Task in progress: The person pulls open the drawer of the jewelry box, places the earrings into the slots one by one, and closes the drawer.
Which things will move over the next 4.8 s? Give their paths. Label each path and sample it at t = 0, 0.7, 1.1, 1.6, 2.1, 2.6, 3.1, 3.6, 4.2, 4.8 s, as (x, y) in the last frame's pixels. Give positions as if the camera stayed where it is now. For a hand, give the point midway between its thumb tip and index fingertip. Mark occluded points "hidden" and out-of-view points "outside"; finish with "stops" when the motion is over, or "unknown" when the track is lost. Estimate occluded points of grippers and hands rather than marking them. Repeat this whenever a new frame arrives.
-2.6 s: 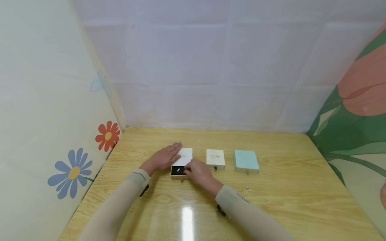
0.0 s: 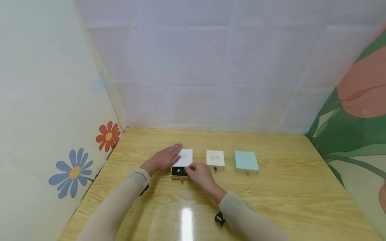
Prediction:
right hand: (188, 172) (184, 181) (184, 184) (183, 185) (182, 183) (181, 184) (181, 183) (181, 182) (182, 180) (181, 179)

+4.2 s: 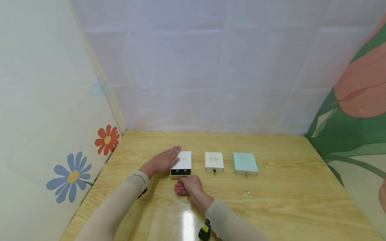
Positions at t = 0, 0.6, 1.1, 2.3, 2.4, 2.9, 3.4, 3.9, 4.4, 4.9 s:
right hand: (180, 183) (180, 181) (180, 180) (180, 176) (180, 176) (180, 175) (180, 175) (180, 175) (180, 175) (186, 173)

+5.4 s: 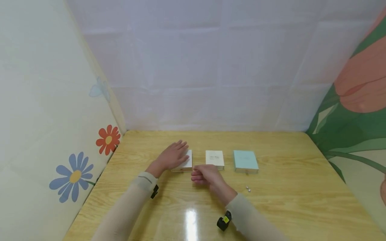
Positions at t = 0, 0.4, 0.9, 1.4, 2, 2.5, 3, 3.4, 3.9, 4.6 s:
left hand: (191, 152) (196, 152) (203, 153) unknown
right hand: (197, 170) (203, 170) (213, 171) (218, 171) (217, 172) (217, 171) (216, 173) (217, 175) (216, 177) (217, 180)

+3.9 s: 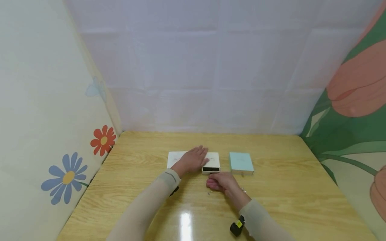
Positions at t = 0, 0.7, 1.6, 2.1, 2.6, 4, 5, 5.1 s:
right hand: (212, 179) (213, 182) (213, 184) (213, 186) (214, 187) (217, 197) stops

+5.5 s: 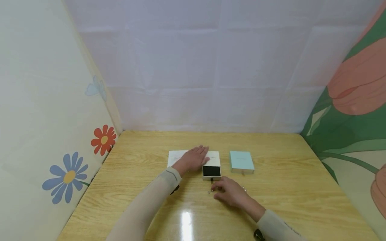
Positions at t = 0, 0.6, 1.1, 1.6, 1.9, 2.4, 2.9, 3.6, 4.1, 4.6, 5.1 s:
small pearl stud earring: (213, 191) (213, 193) (214, 193) (213, 192) (211, 189) (212, 186) (214, 179) (215, 175) stops
right hand: (216, 197) (216, 198) (217, 197) (216, 195) (215, 193) (215, 189) (218, 183) (218, 178) stops

